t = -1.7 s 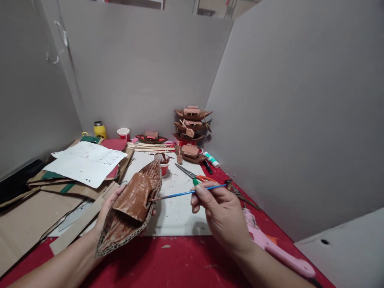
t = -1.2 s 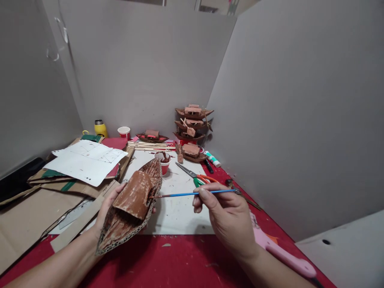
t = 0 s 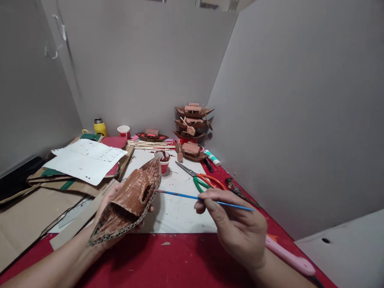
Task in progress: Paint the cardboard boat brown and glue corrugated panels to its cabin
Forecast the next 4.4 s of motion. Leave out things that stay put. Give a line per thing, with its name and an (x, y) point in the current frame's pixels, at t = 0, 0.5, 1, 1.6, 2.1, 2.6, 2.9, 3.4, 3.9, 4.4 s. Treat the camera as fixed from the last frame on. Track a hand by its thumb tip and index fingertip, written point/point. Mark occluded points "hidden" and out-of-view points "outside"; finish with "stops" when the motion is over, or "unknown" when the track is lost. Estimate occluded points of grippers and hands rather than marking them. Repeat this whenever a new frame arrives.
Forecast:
brown cardboard boat with curved cabin: (128, 202) (126, 201) (126, 201) (125, 203) (125, 201) (126, 200) (127, 201) (127, 195) stops
thin blue paintbrush: (203, 200) (200, 201) (201, 201) (196, 198) (203, 183) (203, 184) (210, 177) (174, 150) (175, 149) (194, 166)
left hand: (129, 183)/(147, 188) (126, 183)/(146, 187) (127, 183)/(147, 189) (127, 184)/(145, 188) (128, 183)/(142, 187) (128, 184)/(140, 188) (127, 183)/(139, 186) unknown
right hand: (203, 206)/(201, 200) (205, 203)/(201, 201) (207, 197)/(201, 196) (204, 193)/(198, 194) (208, 184)/(203, 185) (212, 183)/(206, 183) (214, 177)/(209, 179) (169, 148)/(169, 150) (173, 144)/(173, 143) (199, 159)/(198, 169)

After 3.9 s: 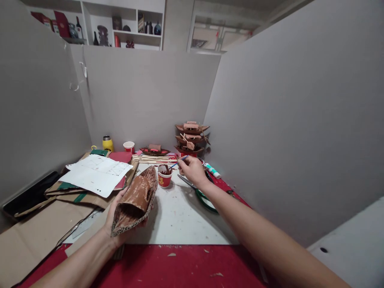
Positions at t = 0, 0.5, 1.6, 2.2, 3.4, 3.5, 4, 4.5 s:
brown cardboard boat with curved cabin: (136, 201) (137, 203) hidden (137, 208) stops
thin blue paintbrush: (178, 163) (195, 178) (195, 190) (192, 198) (187, 200) (186, 201) (185, 202) (182, 205)
right hand: (177, 159)/(177, 157) (199, 172)/(199, 181) (202, 185)/(200, 191) (200, 190)/(196, 194) (197, 195)/(193, 197) (196, 193)/(193, 196) (194, 194)/(191, 197) (193, 195)/(189, 197)

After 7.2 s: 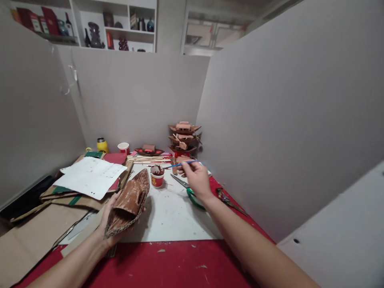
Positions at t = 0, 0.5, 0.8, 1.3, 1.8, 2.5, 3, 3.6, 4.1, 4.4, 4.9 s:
thin blue paintbrush: (181, 165) (175, 208) (171, 218) (170, 218) (176, 212) (174, 235) (182, 223) (167, 229) (182, 213) (166, 223) (177, 208)
right hand: (181, 160)/(179, 165) (182, 200)/(182, 204) (179, 209)/(177, 212) (175, 212)/(173, 215) (182, 206)/(180, 207) (181, 238)/(174, 228) (187, 227)/(180, 220) (177, 229)/(171, 225) (186, 211)/(180, 211) (173, 220)/(169, 221) (182, 204)/(179, 205)

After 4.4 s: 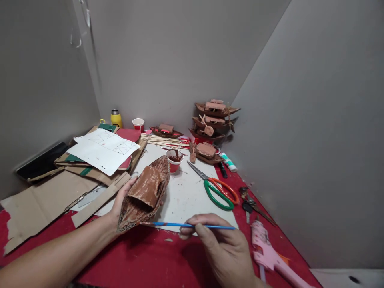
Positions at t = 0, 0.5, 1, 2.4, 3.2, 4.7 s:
brown cardboard boat with curved cabin: (145, 193) (142, 192) (144, 195) (143, 197) (133, 186) (129, 174)
thin blue paintbrush: (187, 226) (198, 205) (193, 212) (197, 206) (225, 182) (201, 173)
left hand: (140, 180)/(153, 180) (139, 177)/(154, 181) (142, 181)/(157, 184) (144, 183)/(157, 189) (133, 175)/(146, 177) (115, 166)/(128, 160)
right hand: (196, 224)/(191, 224) (206, 203)/(201, 202) (202, 207)/(196, 209) (209, 200)/(204, 201) (239, 181)/(233, 180) (213, 172)/(211, 173)

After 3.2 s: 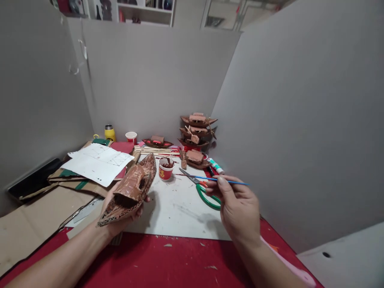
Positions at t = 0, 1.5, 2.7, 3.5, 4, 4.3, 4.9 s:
brown cardboard boat with curved cabin: (130, 191) (126, 180) (124, 189) stops
thin blue paintbrush: (210, 179) (190, 173) (172, 220) (171, 221) (169, 223) (171, 216) (178, 203)
left hand: (130, 181)/(142, 182) (113, 173)/(125, 167) (108, 177)/(118, 173) (107, 177)/(121, 174) (108, 177)/(121, 173) (109, 177)/(122, 174) (112, 176)/(128, 173)
right hand: (219, 176)/(216, 177) (199, 171)/(198, 173) (187, 212)/(185, 213) (188, 209)/(185, 214) (189, 207)/(186, 212) (191, 203)/(188, 206) (192, 195)/(188, 199)

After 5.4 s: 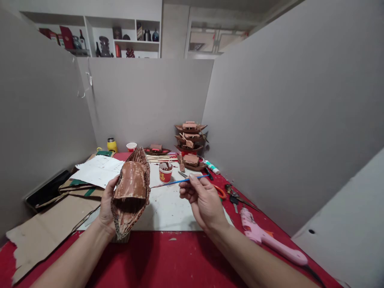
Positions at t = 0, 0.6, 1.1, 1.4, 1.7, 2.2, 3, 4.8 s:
brown cardboard boat with curved cabin: (131, 190) (141, 185) (136, 182) (134, 180) (132, 179) (128, 176) (131, 177) hidden
thin blue paintbrush: (180, 182) (194, 188) (197, 214) (212, 215) (212, 210) (182, 162) (174, 163) (188, 175)
left hand: (123, 177)/(136, 176) (128, 180)/(136, 167) (132, 183)/(133, 168) (130, 181)/(127, 165) (129, 181)/(126, 166) (133, 185)/(133, 177) (135, 185)/(133, 174) unknown
right hand: (190, 176)/(189, 181) (207, 179)/(204, 184) (196, 215)/(195, 210) (211, 218)/(210, 210) (210, 212)/(209, 205) (180, 160)/(180, 165) (169, 163)/(168, 159) (191, 171)/(192, 176)

